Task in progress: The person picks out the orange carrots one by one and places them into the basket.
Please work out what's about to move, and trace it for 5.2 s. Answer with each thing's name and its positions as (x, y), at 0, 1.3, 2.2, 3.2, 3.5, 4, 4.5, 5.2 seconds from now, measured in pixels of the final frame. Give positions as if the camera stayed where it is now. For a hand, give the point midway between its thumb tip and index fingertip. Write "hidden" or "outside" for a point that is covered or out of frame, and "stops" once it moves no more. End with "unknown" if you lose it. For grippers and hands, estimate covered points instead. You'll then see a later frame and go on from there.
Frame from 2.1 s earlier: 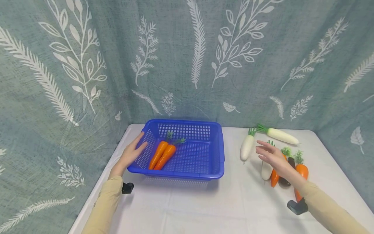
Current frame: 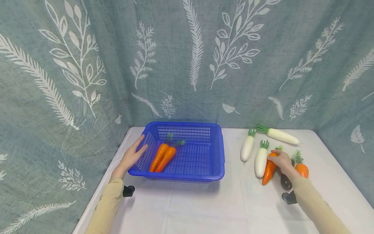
orange carrot: (271, 168) (270, 168) (275, 161) (275, 152) (272, 151) (266, 150) (260, 148) (243, 145)
right hand: (261, 153) (261, 154) (266, 147) (268, 139) (266, 138) (260, 137) (253, 135) (238, 132)

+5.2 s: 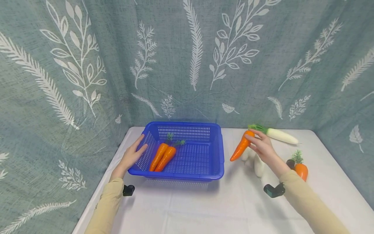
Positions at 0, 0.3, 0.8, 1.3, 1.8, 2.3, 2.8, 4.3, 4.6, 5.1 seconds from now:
orange carrot: (243, 145) (236, 143) (226, 143) (218, 144) (209, 144) (201, 147) (195, 150) (186, 157) (185, 159) (183, 159)
right hand: (238, 132) (232, 131) (223, 131) (215, 131) (207, 132) (199, 135) (193, 138) (181, 144) (179, 147) (179, 150)

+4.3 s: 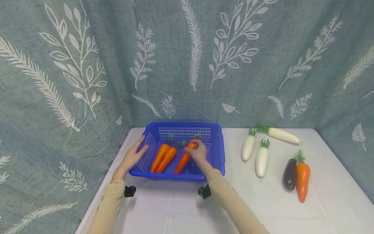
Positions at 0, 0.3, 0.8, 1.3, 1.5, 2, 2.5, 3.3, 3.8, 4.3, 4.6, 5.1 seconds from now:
orange carrot: (186, 157) (186, 159) (184, 160) (181, 161) stops
right hand: (181, 145) (180, 147) (180, 151) (178, 152) (179, 153) (177, 152) (176, 152) (177, 152) (177, 152) (178, 153) (179, 152) (181, 149)

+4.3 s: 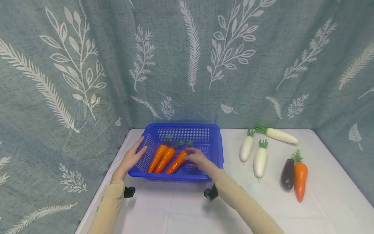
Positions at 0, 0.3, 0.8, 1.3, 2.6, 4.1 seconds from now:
right hand: (177, 153) (178, 153) (180, 150) (184, 148) (205, 144) (239, 142)

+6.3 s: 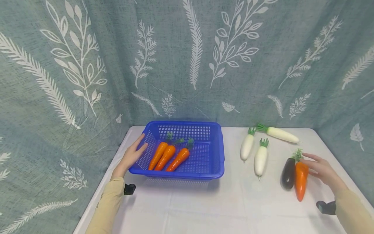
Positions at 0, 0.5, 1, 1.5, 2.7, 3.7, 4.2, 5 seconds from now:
orange carrot: (301, 180) (301, 179) (300, 180) (299, 179) (301, 180) (302, 165) (291, 160) (281, 155)
right hand: (292, 155) (289, 161) (287, 162) (287, 162) (290, 163) (294, 152) (284, 146) (274, 141)

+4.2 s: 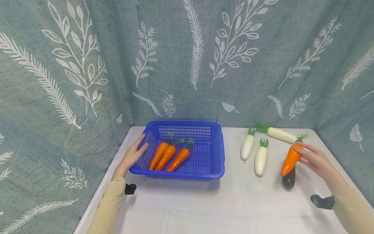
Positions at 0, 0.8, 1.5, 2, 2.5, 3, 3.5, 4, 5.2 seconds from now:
orange carrot: (292, 159) (281, 154) (268, 151) (260, 150) (250, 148) (236, 145) (222, 144) (210, 145) (198, 150)
right hand: (285, 146) (274, 140) (263, 137) (256, 136) (245, 133) (232, 129) (220, 129) (208, 130) (195, 136)

